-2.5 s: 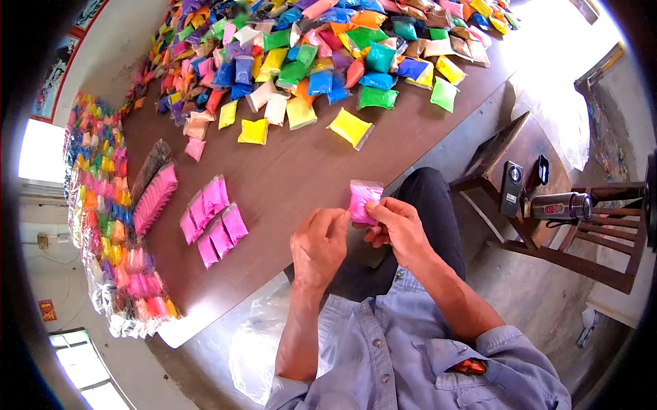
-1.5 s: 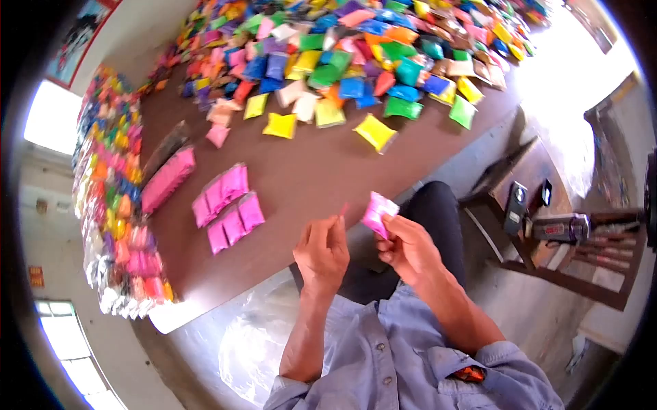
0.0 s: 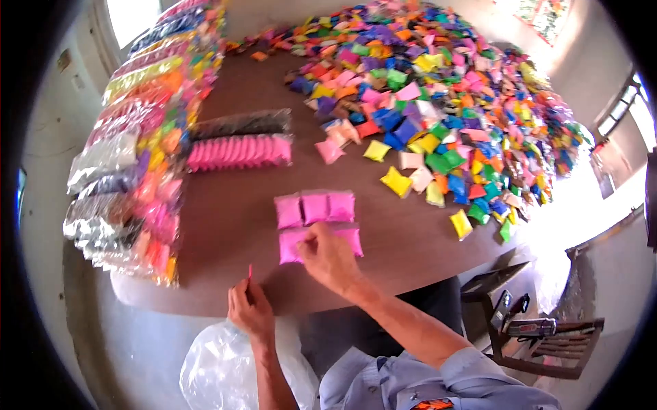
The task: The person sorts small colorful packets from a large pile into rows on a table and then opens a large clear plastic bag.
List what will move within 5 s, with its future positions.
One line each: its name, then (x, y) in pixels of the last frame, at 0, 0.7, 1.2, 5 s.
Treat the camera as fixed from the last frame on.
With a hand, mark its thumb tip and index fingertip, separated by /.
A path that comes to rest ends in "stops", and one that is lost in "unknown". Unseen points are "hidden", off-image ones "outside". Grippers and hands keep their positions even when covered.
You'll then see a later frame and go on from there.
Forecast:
right hand: (300, 243)/(310, 237) (359, 267)/(360, 263) (399, 261)/(401, 260) unknown

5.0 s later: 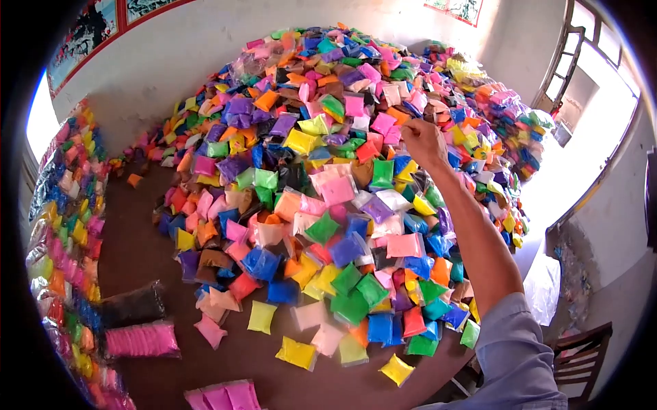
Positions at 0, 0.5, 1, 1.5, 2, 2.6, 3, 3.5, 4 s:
pink packet: (384, 124) (381, 141) (377, 168) (313, 367) (313, 394) (368, 259) (367, 275) stops

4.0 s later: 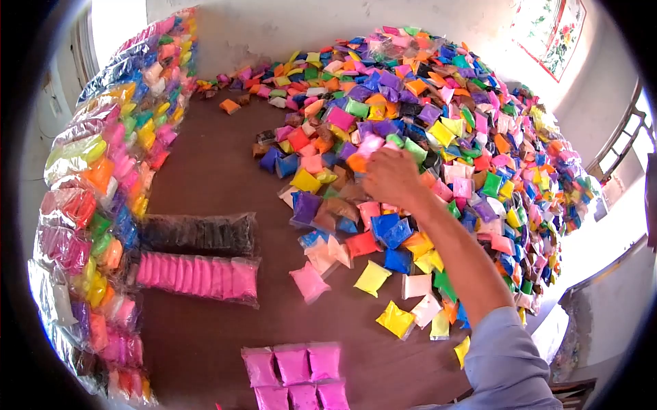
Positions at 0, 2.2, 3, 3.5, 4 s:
pink packet: hidden (335, 142) (454, 269) (438, 345) (413, 385)
left hand: outside/(217, 408) outside/(219, 409) outside stops
right hand: (372, 179)/(373, 172) (353, 150)/(347, 135) (473, 263)/(455, 259) (455, 338)/(439, 333) (430, 374)/(418, 374)

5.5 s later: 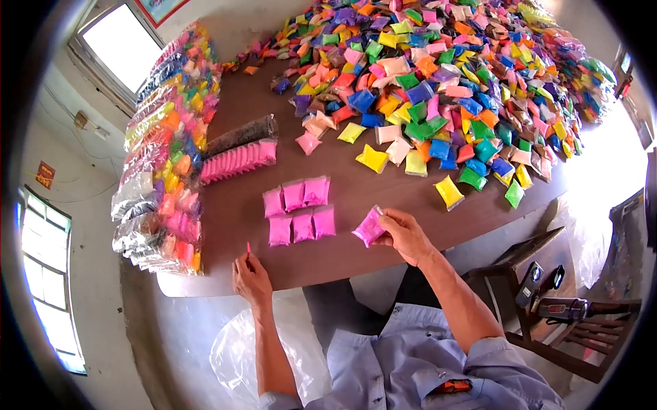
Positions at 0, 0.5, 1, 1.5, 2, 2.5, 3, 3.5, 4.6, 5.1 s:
pink packet: (370, 228) (366, 237) (385, 238) (385, 238) (386, 250) (385, 240) (387, 247) (384, 232) (381, 229) (386, 252)
left hand: (250, 256)/(247, 255) (282, 261)/(272, 256) (383, 251)/(378, 247) (385, 240)/(381, 237) (377, 237)/(376, 236) (384, 240)/(377, 248) (383, 239)/(380, 241) (385, 239)/(380, 242) (378, 236)/(378, 240) (378, 237)/(379, 242)
right hand: (378, 216)/(370, 219) (373, 229)/(369, 222) (394, 234)/(391, 230) (396, 232)/(392, 233) (391, 237)/(389, 235) (395, 228)/(393, 229) (395, 230)/(395, 229) (396, 229)/(396, 229) (390, 239)/(391, 230) (390, 239)/(387, 229)

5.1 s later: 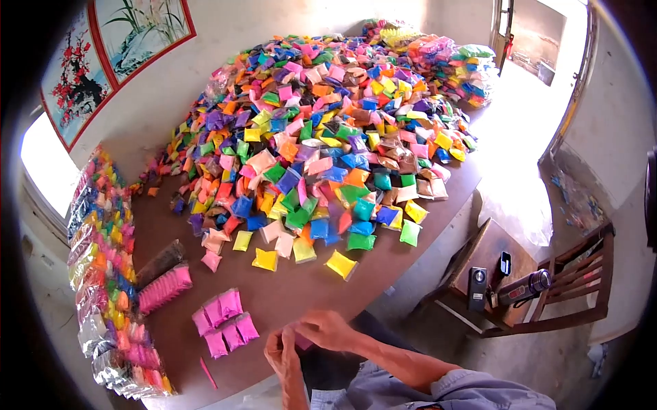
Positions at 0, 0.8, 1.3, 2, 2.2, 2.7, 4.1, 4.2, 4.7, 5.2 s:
pink packet: (302, 338) (296, 334) (287, 326) (291, 317) (292, 313) (288, 321) (302, 337) (301, 336) (298, 333) (295, 328)

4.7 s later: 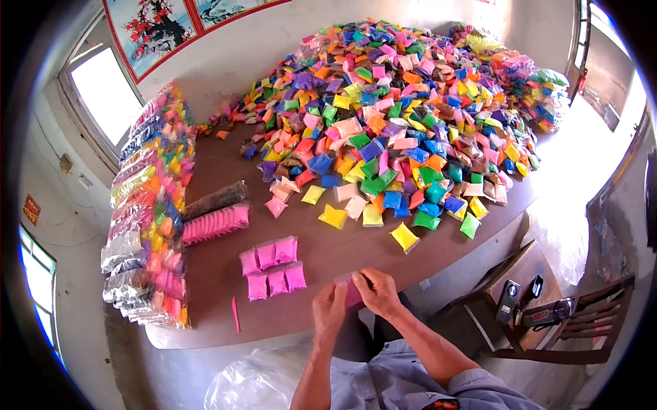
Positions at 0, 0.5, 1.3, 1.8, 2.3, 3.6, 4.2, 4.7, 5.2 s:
pink packet: (350, 290) (348, 285) (343, 278) (347, 276) (347, 274) (345, 291) (347, 296) (344, 294) (344, 285)

